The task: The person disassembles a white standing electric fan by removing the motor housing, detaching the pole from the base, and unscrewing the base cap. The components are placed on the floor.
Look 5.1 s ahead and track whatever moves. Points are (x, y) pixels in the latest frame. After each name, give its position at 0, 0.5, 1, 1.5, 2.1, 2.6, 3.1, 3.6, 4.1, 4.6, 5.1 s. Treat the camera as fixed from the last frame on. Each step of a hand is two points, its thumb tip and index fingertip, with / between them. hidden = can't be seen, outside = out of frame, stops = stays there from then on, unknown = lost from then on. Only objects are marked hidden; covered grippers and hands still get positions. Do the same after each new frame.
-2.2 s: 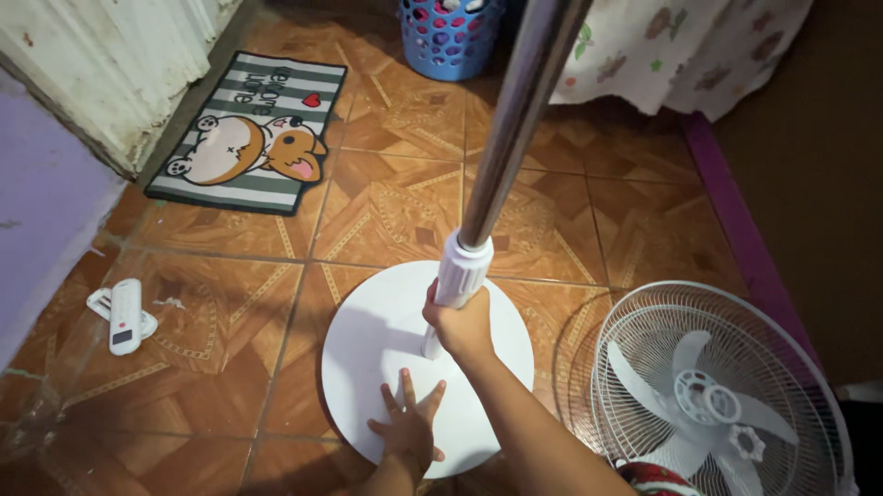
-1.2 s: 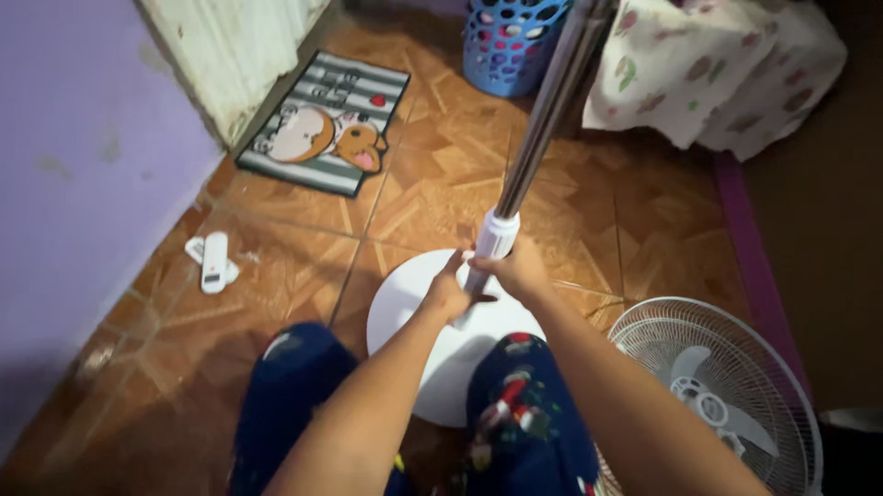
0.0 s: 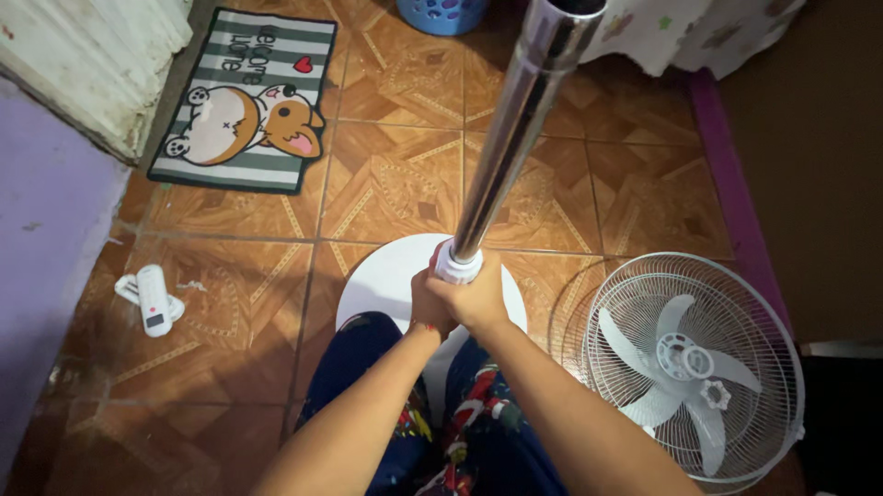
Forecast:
chrome and white fan pole: (469, 237) (468, 242) (473, 255) (481, 248) (459, 246) (463, 258) (457, 263) (454, 256) (461, 260) (458, 255) (448, 254)
left hand: (473, 282)/(458, 257) (477, 289)/(471, 284) (470, 311)/(473, 263) (471, 294)/(471, 273) (457, 290)/(446, 276) (468, 323)/(468, 274) (470, 298)/(464, 296) (468, 290)/(460, 285) (483, 283)/(465, 274) (474, 294)/(470, 284) (467, 306)/(463, 298)
right hand: (430, 283)/(438, 271) (432, 274)/(442, 266) (437, 297)/(442, 279) (443, 303)/(444, 276) (433, 317)/(419, 291) (437, 202)/(452, 221) (429, 197)/(449, 232) (422, 195)/(457, 224) (420, 181)/(465, 232) (432, 153)/(441, 221) (397, 179)/(438, 213)

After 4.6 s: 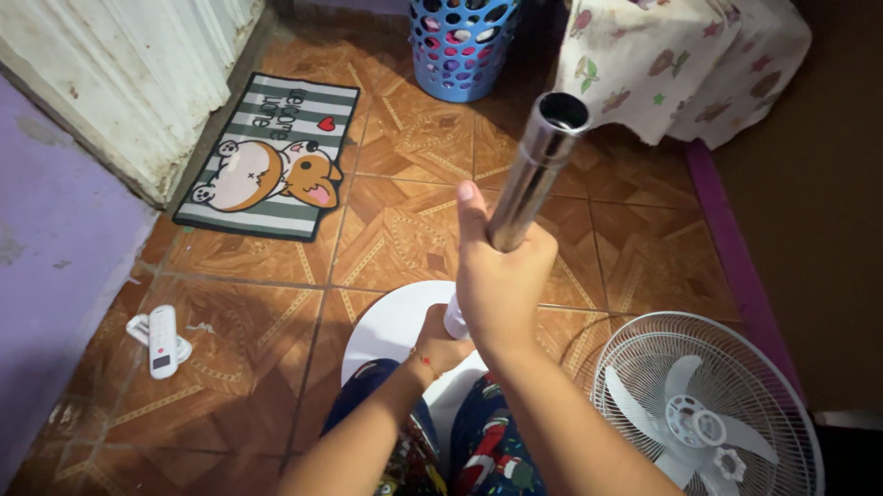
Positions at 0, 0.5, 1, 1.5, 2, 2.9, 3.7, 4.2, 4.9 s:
chrome and white fan pole: (476, 287) (467, 286) (476, 289) (474, 280) (481, 284) (495, 288) (472, 310) (472, 307) (478, 315)
left hand: (487, 329)/(482, 319) (480, 340)/(476, 332) (495, 328)/(475, 305) (491, 323)/(482, 319) (483, 346)/(486, 328) (494, 345)/(485, 323) (485, 347)/(482, 337) (480, 338)/(480, 326) (481, 368)/(486, 348)
right hand: (463, 191)/(469, 249) (434, 212)/(467, 243) (463, 184)/(469, 242) (437, 200)/(473, 235) (469, 174)/(485, 231) (486, 196)/(509, 238) (446, 258)/(461, 304) (436, 283)/(454, 306) (466, 252)/(470, 289)

